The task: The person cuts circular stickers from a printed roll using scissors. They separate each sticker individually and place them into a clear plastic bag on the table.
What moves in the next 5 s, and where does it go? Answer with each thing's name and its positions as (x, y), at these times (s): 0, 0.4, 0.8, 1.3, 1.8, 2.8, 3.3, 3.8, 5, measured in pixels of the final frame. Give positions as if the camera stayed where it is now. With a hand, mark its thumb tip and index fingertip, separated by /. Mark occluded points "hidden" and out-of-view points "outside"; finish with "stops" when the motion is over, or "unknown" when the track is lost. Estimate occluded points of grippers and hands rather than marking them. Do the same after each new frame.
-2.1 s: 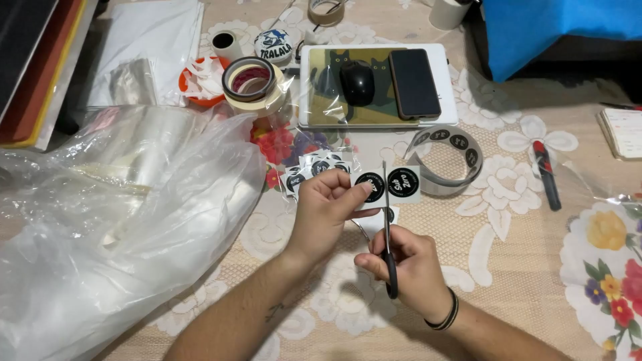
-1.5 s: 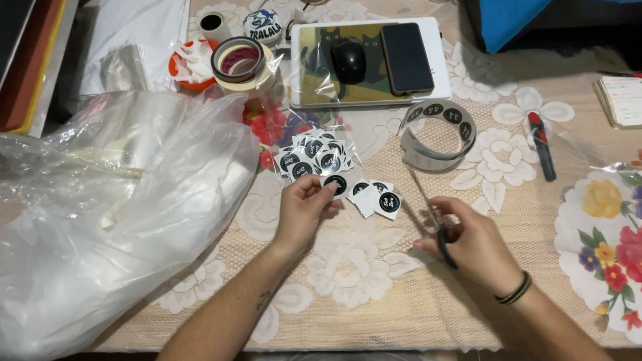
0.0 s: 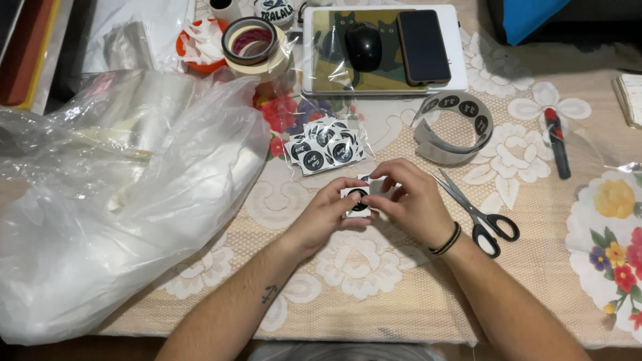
small stack of round black stickers: (356, 201) (339, 189) (334, 191) (336, 186) (333, 185) (335, 186) (337, 188) (344, 179) (358, 191)
round black sticker on white backing: (357, 200) (339, 189) (334, 191) hidden hidden hidden hidden hidden hidden
round black sticker on white backing: (379, 190) (380, 188) (383, 190) (336, 184) (333, 184) hidden hidden hidden hidden
round black sticker on white backing: (366, 186) (366, 186) (366, 186) (366, 186) (373, 181) (336, 186) (337, 187) hidden hidden
left hand: (357, 194)/(366, 184) (343, 188)/(345, 169) (337, 177)/(342, 168) (336, 183)/(343, 171) (329, 177)/(337, 169) (333, 180)/(339, 168) (327, 167)/(342, 170) (339, 183)/(339, 169) (351, 165)/(344, 143)
right hand: (364, 200)/(371, 178) (379, 206)/(384, 179) (388, 196)/(393, 184) (379, 180)/(394, 154) (376, 184)/(381, 177) (376, 183)/(382, 176) (386, 170)/(387, 169) (370, 193)/(383, 167) (365, 196)/(356, 186)

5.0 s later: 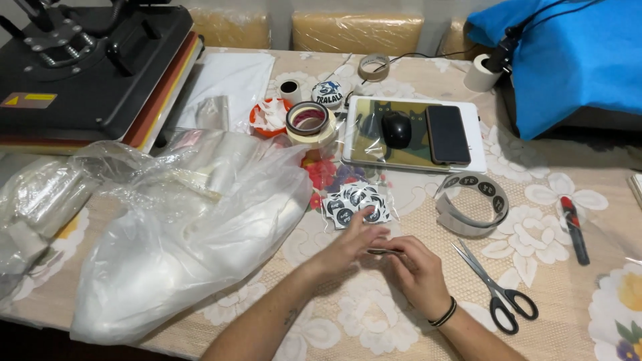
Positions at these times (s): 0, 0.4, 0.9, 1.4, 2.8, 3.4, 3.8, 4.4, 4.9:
clear plastic bag of stickers: (355, 178) (358, 177) (362, 176) (371, 197) (376, 198) (387, 199) (379, 182) stops
long strip of round black stickers: (471, 204) (471, 204) (471, 204) hidden (468, 207) (475, 197) (390, 210) (373, 254) (362, 238)
small stack of round black stickers: (383, 251) (385, 251) (407, 231) (392, 141) hidden hidden hidden hidden hidden
left hand: (381, 226)/(375, 207) (344, 130)/(351, 128) (366, 128)/(360, 123) (391, 191)/(371, 184) (368, 128)/(350, 133) (386, 183)/(388, 180) (402, 255)/(446, 284) (416, 255)/(420, 259) (402, 234)/(389, 269)
right hand: (390, 256)/(382, 246) (394, 255)/(387, 245) (421, 235)/(414, 231) (410, 144)/(407, 133) (460, 240)/(467, 219) (503, 200)/(504, 199) (473, 255)/(466, 242) (469, 276)/(475, 249) (509, 323)/(504, 290)

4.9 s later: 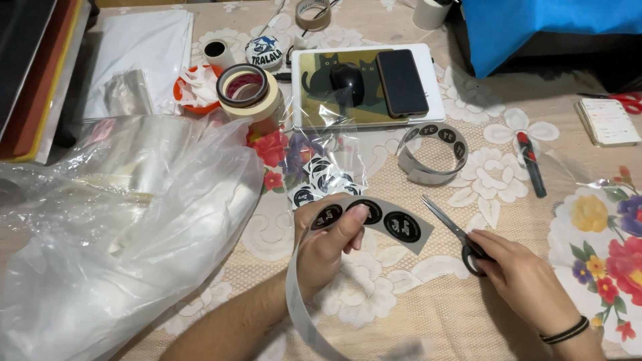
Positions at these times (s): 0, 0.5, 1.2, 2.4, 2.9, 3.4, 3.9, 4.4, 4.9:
black-handled scissors: (461, 237) (464, 252) (413, 228) (410, 218) (407, 208) (405, 213) (384, 235) (381, 233) (378, 234)
long strip of round black stickers: (319, 221) (311, 216) (325, 205) (339, 199) (337, 195) (323, 213) (317, 233) (318, 231) (313, 229)
left hand: (364, 207)/(355, 246) (365, 203)/(383, 234) (377, 184)/(396, 160) (387, 179)/(391, 180) (384, 174)/(387, 173) (350, 199)/(346, 206) (341, 225)/(335, 240) (340, 227)/(331, 238) (333, 220)/(331, 237)
right hand: (479, 264)/(471, 234) (471, 277)/(465, 237) (376, 265)/(390, 224) (370, 249)/(387, 231) (363, 238)/(388, 228) (370, 237)/(392, 243) (361, 257)/(377, 260) stops

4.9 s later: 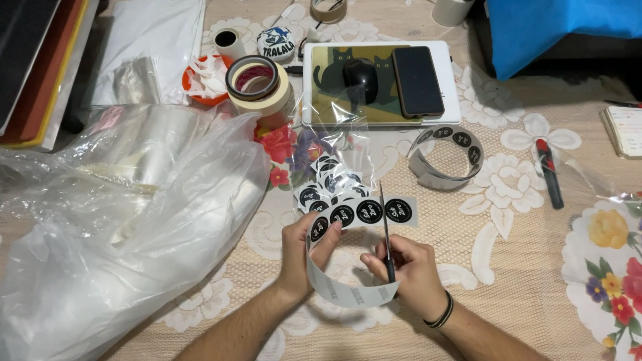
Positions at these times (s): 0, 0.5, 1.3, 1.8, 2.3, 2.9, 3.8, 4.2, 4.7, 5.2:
black-handled scissors: (386, 239) (370, 268) (373, 260) (372, 255) (371, 251) (421, 226) (373, 262) (372, 260) (371, 257) (406, 233)
long strip of round black stickers: (319, 229) (305, 239) (321, 247) (321, 246) (320, 244) (334, 244) (324, 247) (324, 246) (324, 246) (323, 256)
left hand: (340, 222)/(337, 239) (339, 219)/(361, 249) (353, 236)/(356, 248) (353, 237)/(356, 241) (352, 235)/(355, 239) (364, 244)/(367, 239) (353, 240)/(349, 258) (353, 240)/(354, 260) (353, 240)/(345, 256) (370, 248)/(387, 235)
right hand: (363, 258)/(382, 266) (345, 286)/(362, 280) (346, 279)/(358, 273) (345, 278)/(358, 273) (344, 278)/(370, 281) (389, 242)/(392, 245) (343, 292)/(354, 272) (343, 291)/(357, 274) (341, 289)/(367, 283) (374, 254)/(380, 253)

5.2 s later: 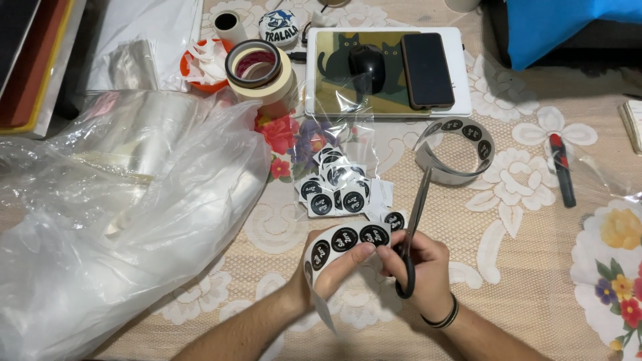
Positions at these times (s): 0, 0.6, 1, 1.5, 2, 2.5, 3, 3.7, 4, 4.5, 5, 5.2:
black-handled scissors: (412, 229) (371, 273) (373, 266) (373, 264) (371, 261) (370, 255) (374, 249) (374, 274) (373, 266) (372, 264) (371, 257) (372, 256)
long strip of round black stickers: (326, 251) (308, 234) (319, 241) (323, 242) (323, 241) (322, 242) (315, 249) (325, 227) (335, 238) stops
left hand: (377, 245)/(394, 231) (335, 229)/(361, 236) (350, 232)/(358, 281) (357, 232)/(355, 258) (355, 228)/(352, 262) (352, 230)/(352, 253) (354, 232)/(378, 275) (343, 226)/(351, 240) (354, 237)/(350, 254) (356, 237)/(353, 257) (352, 236)/(352, 253) (353, 235)/(352, 251)
right hand: (379, 250)/(385, 249) (344, 302)/(357, 278) (339, 294)/(355, 277) (342, 290)/(359, 277) (342, 290)/(361, 279) (341, 288)/(366, 283) (344, 283)/(367, 281) (345, 303)/(357, 280) (342, 296)/(356, 276) (343, 299)/(358, 278) (342, 294)/(364, 283) (343, 296)/(365, 283)

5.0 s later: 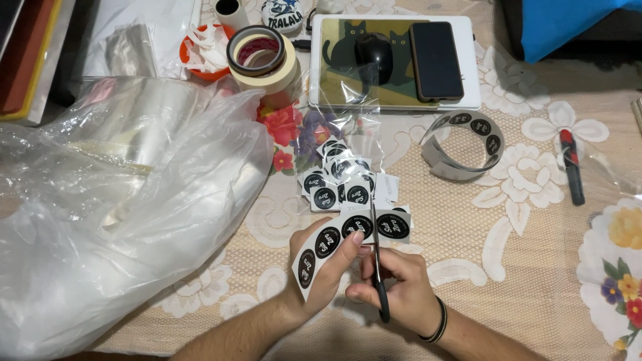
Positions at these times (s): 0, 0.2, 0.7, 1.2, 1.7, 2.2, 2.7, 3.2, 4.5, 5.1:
black-handled scissors: (376, 255) (377, 254) (428, 227) (387, 257) (400, 247) (396, 240) (395, 237) (398, 238) (402, 242) (403, 239)
long strip of round black stickers: (341, 235) (341, 233) (350, 241) (367, 213) (385, 211) (382, 211) (380, 210) (368, 212) (405, 201) (405, 202)
left hand: (358, 233)/(357, 251) (359, 232)/(357, 248) (384, 251)/(388, 240) (367, 219)/(363, 239) (386, 215)/(379, 236) (384, 214)/(380, 232) (381, 214)/(378, 230) (384, 215)/(377, 229) (392, 202)/(368, 221) (393, 203)/(364, 223)
right hand: (345, 292)/(368, 281) (347, 294)/(369, 280) (391, 243)/(394, 248) (357, 292)/(365, 258) (365, 279)/(375, 243) (364, 275)/(379, 258) (360, 270)/(384, 267) (364, 271)/(375, 253) (371, 273)/(385, 254) (373, 272)/(388, 258)

